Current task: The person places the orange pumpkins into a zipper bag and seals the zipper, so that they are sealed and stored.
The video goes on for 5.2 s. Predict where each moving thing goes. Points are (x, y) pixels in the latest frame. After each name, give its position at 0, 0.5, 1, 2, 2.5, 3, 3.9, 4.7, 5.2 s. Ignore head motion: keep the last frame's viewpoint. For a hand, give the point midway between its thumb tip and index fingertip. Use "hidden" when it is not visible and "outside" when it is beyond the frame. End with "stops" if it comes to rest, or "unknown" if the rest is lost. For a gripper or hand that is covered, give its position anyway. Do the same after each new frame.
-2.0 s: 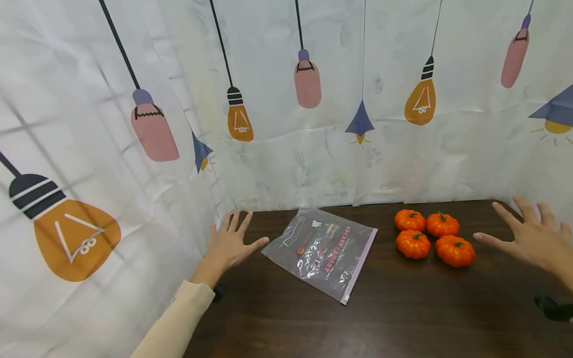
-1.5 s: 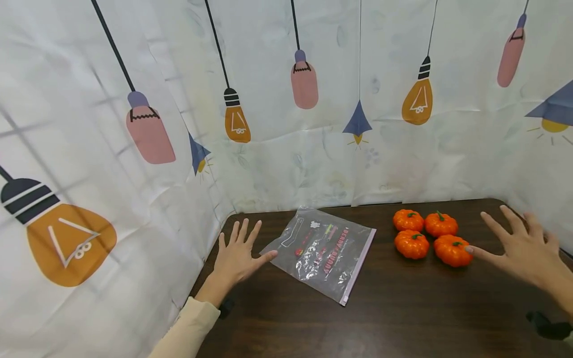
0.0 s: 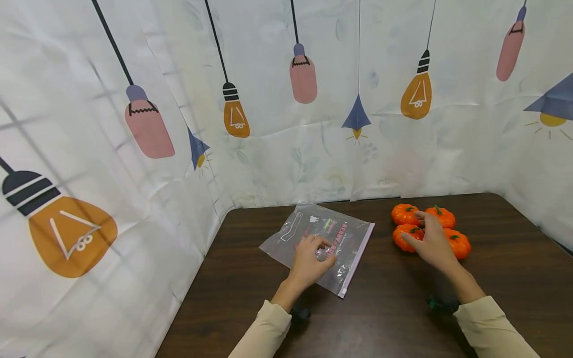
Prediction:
clear plastic zipper bag: (320, 247) (320, 247) (319, 246) (319, 238) (318, 236) (317, 235) (319, 232) (325, 233) (326, 232)
small orange pumpkin: (407, 238) (407, 238) (406, 236) (398, 238) (397, 238) (397, 238) (378, 238) (366, 248) (365, 249)
left hand: (326, 254) (342, 273) (341, 282) (327, 281) (322, 274) (320, 266) (325, 254) (332, 255) (335, 255)
right hand: (404, 224) (402, 224) (401, 229) (393, 238) (392, 239) (391, 239) (375, 238) (363, 248) (362, 252)

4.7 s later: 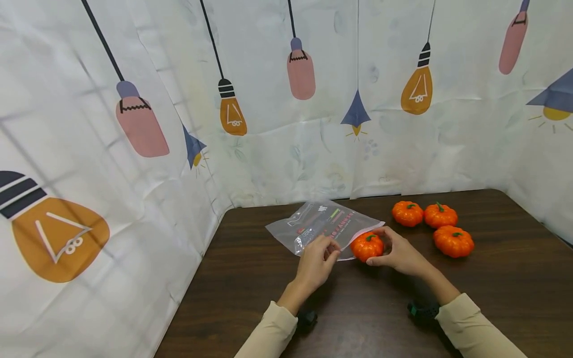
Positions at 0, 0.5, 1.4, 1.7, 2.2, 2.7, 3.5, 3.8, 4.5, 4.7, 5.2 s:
small orange pumpkin: (367, 247) (365, 248) (361, 247) (365, 243) (369, 239) (364, 238) (358, 236) stops
left hand: (332, 254) (335, 254) (339, 256) (341, 259) (344, 263) (341, 260) (332, 254) stops
right hand: (364, 247) (362, 251) (362, 253) (366, 250) (373, 249) (370, 248) (401, 221) (431, 214) (460, 227) (461, 232) (460, 238)

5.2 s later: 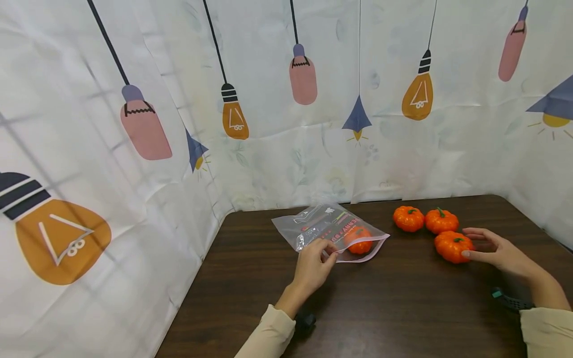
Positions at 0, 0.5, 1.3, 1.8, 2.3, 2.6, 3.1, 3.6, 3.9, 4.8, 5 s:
small orange pumpkin: (454, 247) (454, 247) (453, 247) (453, 245) (447, 240) (441, 240) (428, 239) (409, 242) (395, 248) (367, 260) (364, 260)
right hand: (461, 243) (456, 245) (455, 247) (456, 245) (450, 240) (444, 239) (431, 238) (410, 242) (395, 247) (366, 258) (364, 258)

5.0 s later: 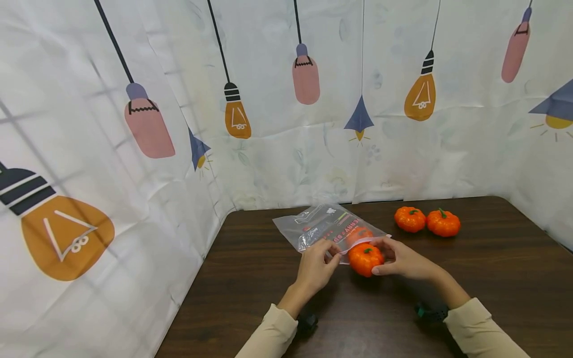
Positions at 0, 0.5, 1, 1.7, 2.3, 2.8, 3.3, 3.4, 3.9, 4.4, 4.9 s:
small orange pumpkin: (366, 260) (359, 261) (358, 257) (354, 254) (349, 251) (344, 248) stops
right hand: (365, 258) (358, 262) (355, 258) (351, 257) (349, 257) (346, 258) (359, 255) (366, 255) (397, 234) (433, 223) (453, 226)

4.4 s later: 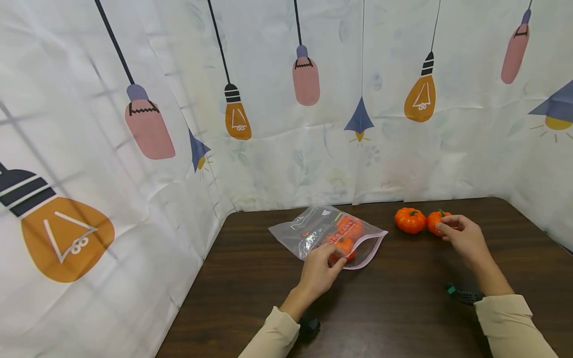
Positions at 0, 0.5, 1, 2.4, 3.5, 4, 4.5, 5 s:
small orange pumpkin: (438, 222) (438, 222) (443, 223) (444, 225) (451, 230) (438, 224) (420, 223) (395, 234)
right hand: (433, 224) (453, 227) (447, 226) (444, 223) (451, 227) (437, 222) (420, 222) (395, 234)

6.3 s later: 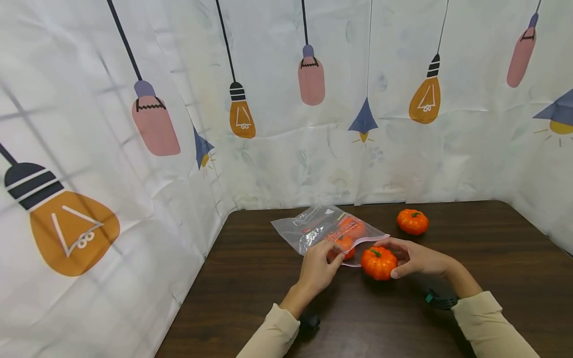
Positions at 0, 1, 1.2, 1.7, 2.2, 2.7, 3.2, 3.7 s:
small orange pumpkin: (379, 263) (367, 256) (364, 256) (358, 257) (353, 255) (347, 253) (340, 250) (339, 248)
right hand: (376, 260) (364, 255) (361, 255) (355, 256) (351, 258) (349, 259) (345, 265) (357, 256)

